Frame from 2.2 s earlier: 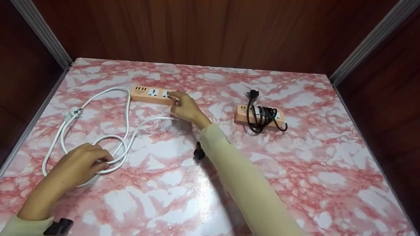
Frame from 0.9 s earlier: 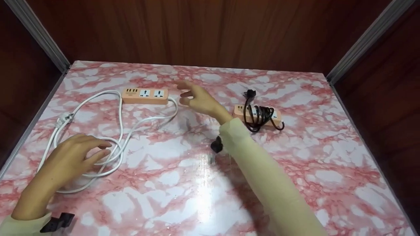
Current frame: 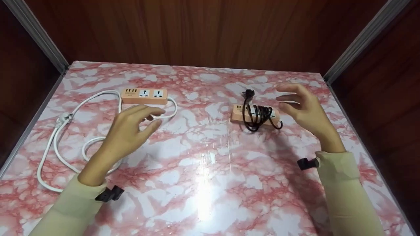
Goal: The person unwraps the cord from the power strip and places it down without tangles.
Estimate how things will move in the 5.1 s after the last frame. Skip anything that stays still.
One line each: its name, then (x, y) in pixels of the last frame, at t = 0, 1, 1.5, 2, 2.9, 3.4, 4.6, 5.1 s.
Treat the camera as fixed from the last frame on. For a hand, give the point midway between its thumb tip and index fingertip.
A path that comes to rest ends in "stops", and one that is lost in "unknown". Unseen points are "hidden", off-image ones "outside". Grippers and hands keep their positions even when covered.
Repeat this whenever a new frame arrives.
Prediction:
orange power strip with black cord: (255, 115) (255, 115) (255, 115) (256, 115) (254, 116) (249, 112) (243, 107) (246, 102)
left hand: (166, 115) (195, 107) (193, 108) (192, 109) (192, 111) (191, 110) (188, 96) (187, 95)
right hand: (281, 95) (283, 111) (278, 115) (274, 116) (273, 115) (272, 111) (271, 105) (275, 100)

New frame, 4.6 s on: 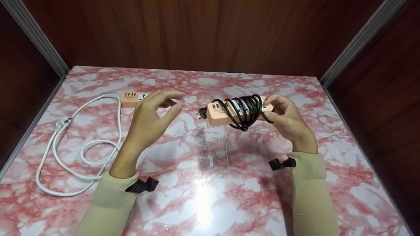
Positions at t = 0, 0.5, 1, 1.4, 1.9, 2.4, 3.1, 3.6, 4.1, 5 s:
orange power strip with black cord: (240, 109) (242, 105) (259, 95) (258, 96) (246, 100) (247, 114) (258, 118) (254, 119) (260, 121) (257, 131)
left hand: (186, 99) (184, 98) (185, 98) (187, 99) (186, 98) (186, 98) (189, 101) (193, 102) (195, 101) (221, 120)
right hand: (267, 107) (271, 102) (285, 96) (284, 96) (274, 99) (273, 105) (281, 106) (280, 111) (287, 116) (284, 125)

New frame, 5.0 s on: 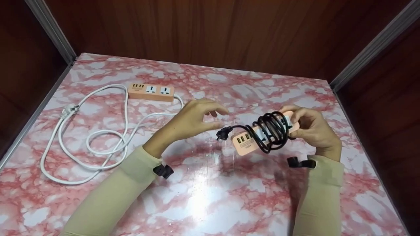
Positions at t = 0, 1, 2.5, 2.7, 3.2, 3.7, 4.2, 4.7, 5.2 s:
orange power strip with black cord: (266, 132) (265, 138) (258, 123) (255, 116) (256, 97) (260, 85) (263, 81) (262, 81) (257, 83)
left hand: (230, 118) (234, 130) (229, 104) (227, 98) (224, 94) (222, 104) (218, 117) (214, 137) (205, 143)
right hand: (294, 128) (294, 131) (285, 122) (282, 115) (282, 100) (283, 90) (287, 90) (289, 89) (285, 90)

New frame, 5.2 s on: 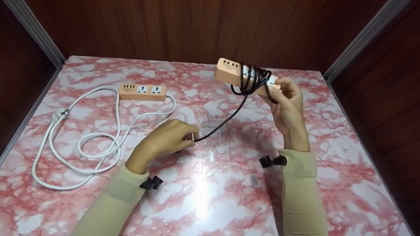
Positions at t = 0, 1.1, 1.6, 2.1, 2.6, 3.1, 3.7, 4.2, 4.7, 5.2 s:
orange power strip with black cord: (247, 77) (244, 78) (242, 79) (242, 79) (242, 79) (242, 79) (245, 80) (245, 85) stops
left hand: (199, 141) (202, 142) (207, 126) (220, 113) (225, 112) (224, 113) (221, 109) (214, 100) (205, 90) (200, 83)

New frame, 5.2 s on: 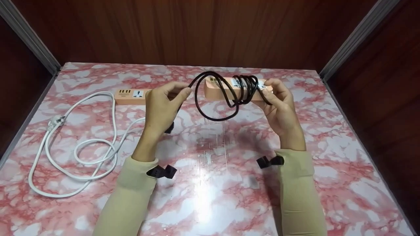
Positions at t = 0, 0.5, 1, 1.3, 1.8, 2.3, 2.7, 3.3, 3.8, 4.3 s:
orange power strip with black cord: (238, 89) (243, 84) (247, 80) (247, 80) (251, 78) (249, 78) (248, 80) stops
left hand: (194, 86) (197, 86) (202, 99) (198, 107) (180, 125) (163, 147) (164, 168) (171, 158) (181, 112) (194, 99)
right hand: (266, 85) (269, 82) (274, 81) (275, 80) (278, 80) (277, 80) (276, 80) stops

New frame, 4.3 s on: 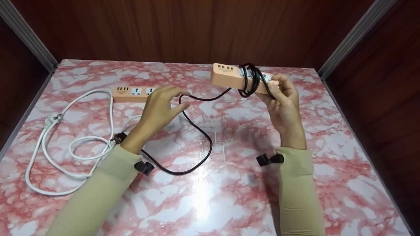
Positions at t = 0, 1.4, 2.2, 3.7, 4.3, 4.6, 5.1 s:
left hand: (193, 97) (201, 102) (195, 82) (189, 103) (173, 126) (167, 134) (162, 150)

